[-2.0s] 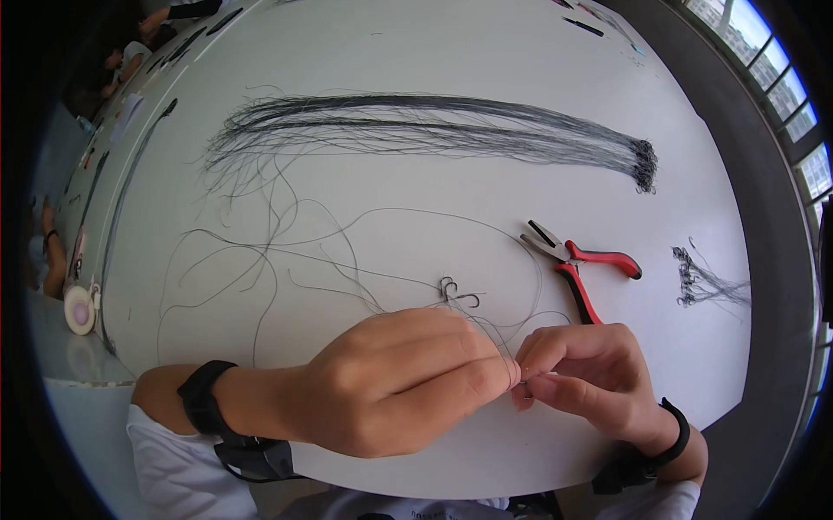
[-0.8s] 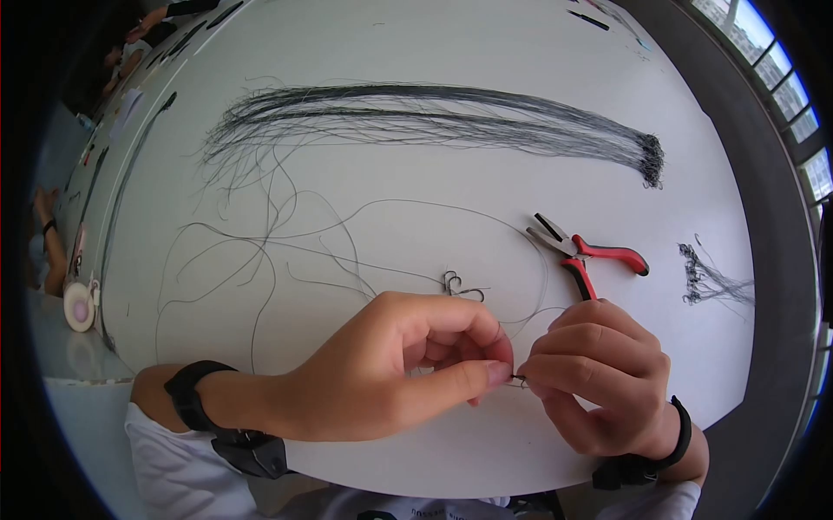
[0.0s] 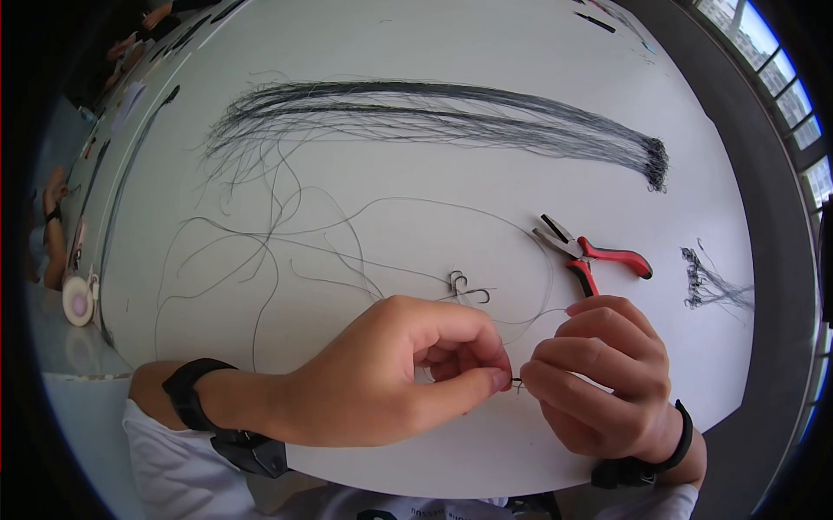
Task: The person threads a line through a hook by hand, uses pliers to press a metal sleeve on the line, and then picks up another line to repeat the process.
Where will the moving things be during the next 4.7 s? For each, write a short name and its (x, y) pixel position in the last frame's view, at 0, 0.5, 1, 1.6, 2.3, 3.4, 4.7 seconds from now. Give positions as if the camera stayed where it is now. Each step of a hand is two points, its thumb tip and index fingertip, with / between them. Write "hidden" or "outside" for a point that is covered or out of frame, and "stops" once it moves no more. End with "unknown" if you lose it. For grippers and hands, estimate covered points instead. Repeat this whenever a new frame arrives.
fishing hook with thin line: (517, 381) (505, 389) (517, 387) (517, 382) (527, 388) (539, 405) (525, 347)
left hand: (487, 387)/(498, 383) (480, 393)/(485, 392) (484, 391)/(496, 380) (487, 384)/(500, 374) (491, 384)/(506, 372) (498, 398)/(515, 386) (485, 348)/(497, 341)
right hand: (538, 380)/(538, 372) (528, 389)/(527, 383) (531, 378)/(538, 378) (528, 388)/(534, 376) (541, 395)/(563, 385) (539, 415)/(547, 405) (545, 350)/(530, 348)

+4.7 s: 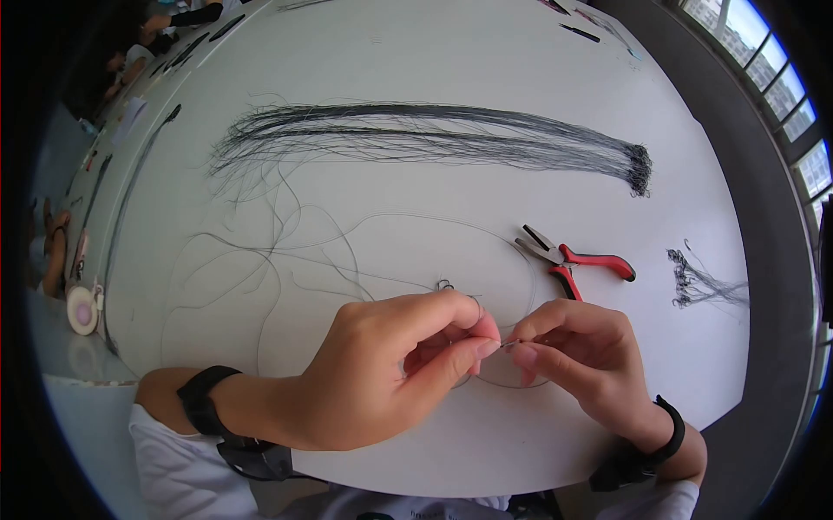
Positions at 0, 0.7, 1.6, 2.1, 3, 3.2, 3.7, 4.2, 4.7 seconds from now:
fishing hook with thin line: (506, 346) (682, 206) (643, 185) (640, 183) (638, 174) hidden hidden hidden hidden
fishing hook with thin line: (348, 240) (348, 240) (348, 240) (348, 240) (358, 244) (360, 245) (456, 239) (519, 299) (513, 306)
left hand: (468, 347)/(479, 340) (258, 52)/(294, 63) (254, 107)/(262, 109) (358, 191)/(360, 188) (347, 244)/(335, 238) (344, 255)/(336, 248) (433, 271)/(440, 260) (501, 310)/(507, 307) (488, 316)/(496, 313)
right hand: (525, 349)/(512, 347) (683, 205)/(670, 223) (642, 177)/(638, 188) (650, 179)/(646, 188) (638, 177)/(631, 203) (629, 184)/(625, 211) (602, 230)/(597, 219) (524, 312)/(534, 295) (528, 308)/(531, 297)

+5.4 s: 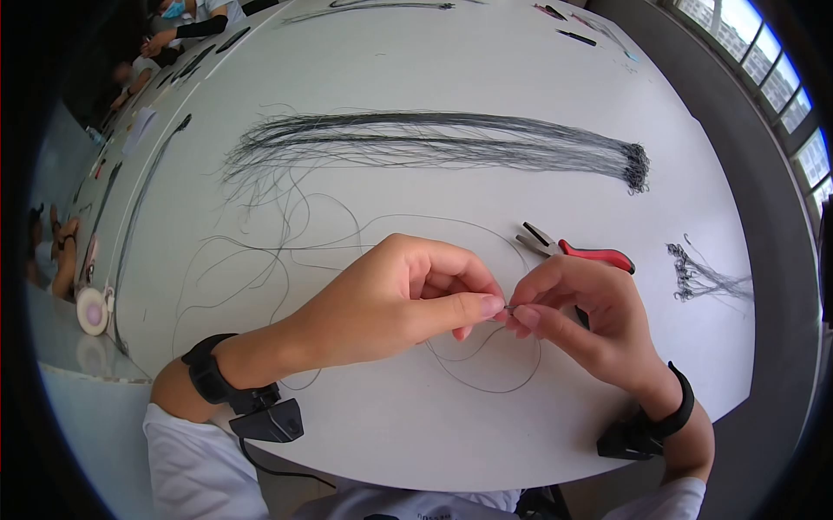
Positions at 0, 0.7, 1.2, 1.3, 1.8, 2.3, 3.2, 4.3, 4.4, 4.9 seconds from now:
fishing hook with thin line: (508, 309) (511, 316) (504, 326) (502, 324) (501, 314) (508, 307) (608, 325) (519, 319) (514, 319) (586, 336)
left hand: (495, 306)/(499, 313) (496, 313)/(497, 318) (493, 318)/(490, 322) (487, 323)/(487, 323) (480, 316)/(481, 318) (486, 309)/(491, 311) (498, 300)/(513, 313) (446, 217)/(503, 244) (438, 203)/(499, 229) (482, 286)/(495, 288)
right hand: (526, 316)/(516, 310) (530, 305)/(517, 303) (519, 326)/(511, 324) (519, 326)/(511, 319) (518, 327)/(519, 317) (526, 307)/(522, 304) (610, 325)/(605, 353) (531, 322)/(532, 324) (529, 328)/(529, 325) (592, 337)/(562, 350)

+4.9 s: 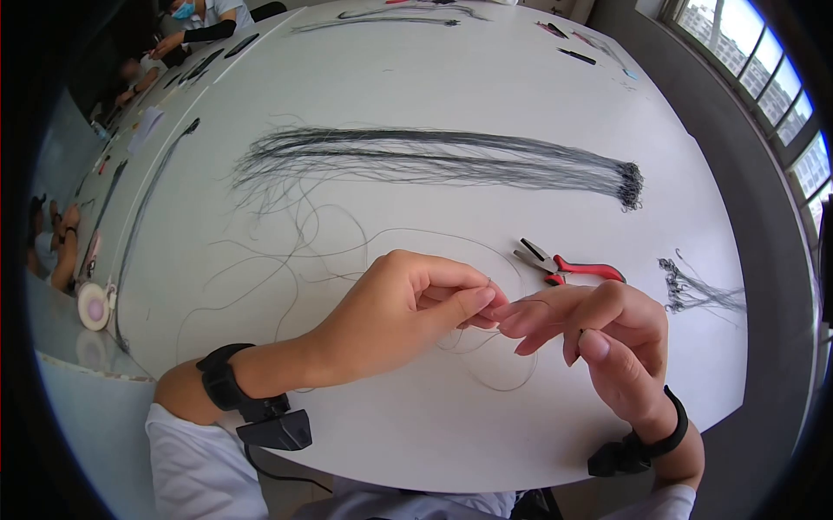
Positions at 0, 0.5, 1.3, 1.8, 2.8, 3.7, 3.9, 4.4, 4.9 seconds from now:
red and black pliers: (562, 272) (562, 272) (562, 272) (562, 272) (562, 272) (564, 260) (555, 270) (530, 296) (534, 293)
fishing hook with thin line: (578, 343) (636, 251) (499, 330) (506, 332) (504, 319) (482, 266) (476, 258) (479, 263) (483, 264)
left hand: (483, 296)/(494, 299) (488, 303)/(507, 317) (442, 213)/(497, 239) (492, 329)/(502, 339) (483, 326)/(493, 328) (463, 272)/(479, 282) (456, 264)/(475, 275) (465, 269)/(480, 278) (466, 271)/(481, 287)
right hand: (582, 340)/(556, 352) (653, 246)/(632, 274) (515, 341)/(517, 336) (528, 342)/(525, 335) (532, 322)/(526, 314) (563, 280)/(578, 270) (541, 286)/(567, 282) (517, 314)/(544, 316) (522, 303)/(548, 319)

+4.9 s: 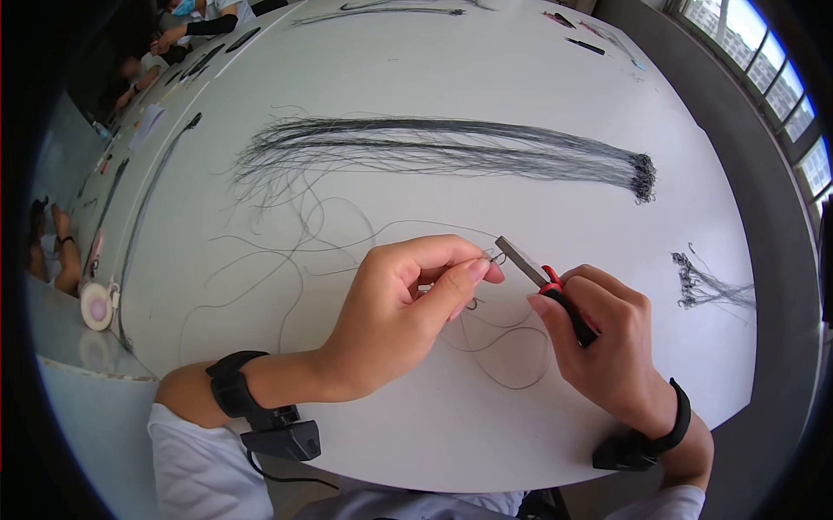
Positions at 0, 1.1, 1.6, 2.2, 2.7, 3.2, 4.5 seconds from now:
red and black pliers: (553, 289) (552, 289) (566, 275) (587, 260) stops
fishing hook with thin line: (498, 257) (499, 261) (494, 259) (519, 288) (526, 322) (527, 321) (680, 175)
left hand: (481, 265)/(497, 282) (478, 262)/(485, 283) (476, 260)/(485, 282) (490, 281)/(502, 301) (502, 325)/(507, 338) (493, 292)/(502, 297) (295, 76)/(310, 84)
right hand: (538, 298)/(564, 315) (540, 299)/(565, 313) (552, 286)/(580, 304) (592, 270)/(608, 263) (540, 330)/(534, 334) (540, 317)/(536, 340) (683, 177)/(678, 191)

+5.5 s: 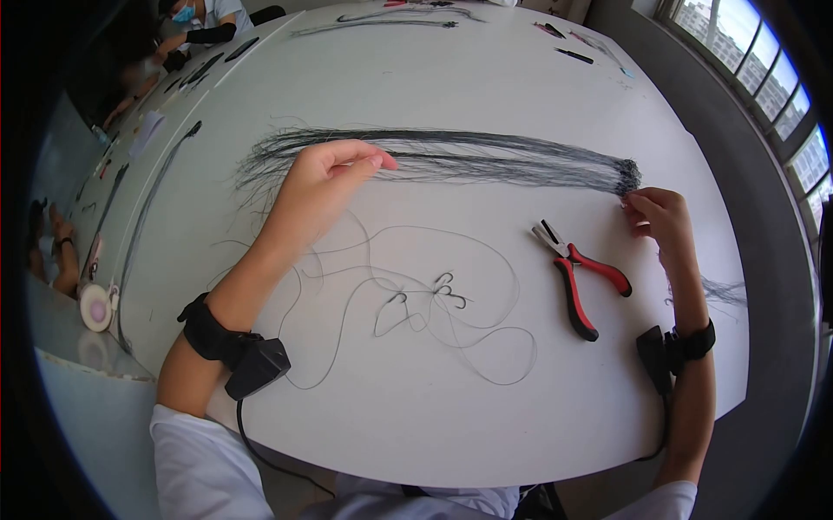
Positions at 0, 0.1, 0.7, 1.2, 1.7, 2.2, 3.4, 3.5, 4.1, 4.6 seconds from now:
fishing hook with thin line: (444, 278) (444, 278) (444, 278) (466, 309) (497, 303) (500, 308) (499, 316) (499, 317) (500, 320) (500, 332)
left hand: (375, 160)/(389, 163) (389, 172)/(402, 180) (434, 267)/(434, 257) (452, 306)/(447, 299) (474, 301)/(488, 291) (470, 311)/(476, 311) (470, 316)/(473, 315) (471, 318)/(474, 317) (472, 322)/(476, 320) (479, 329)/(477, 330)
right hand: (635, 197)/(625, 199) (635, 196)/(625, 199) (613, 194)/(611, 203) (538, 274)/(539, 271) (518, 314)/(513, 306) (521, 313)/(513, 311) (516, 315)/(514, 308) (517, 319)/(512, 311) (517, 319)/(509, 312) (508, 330)/(504, 329)

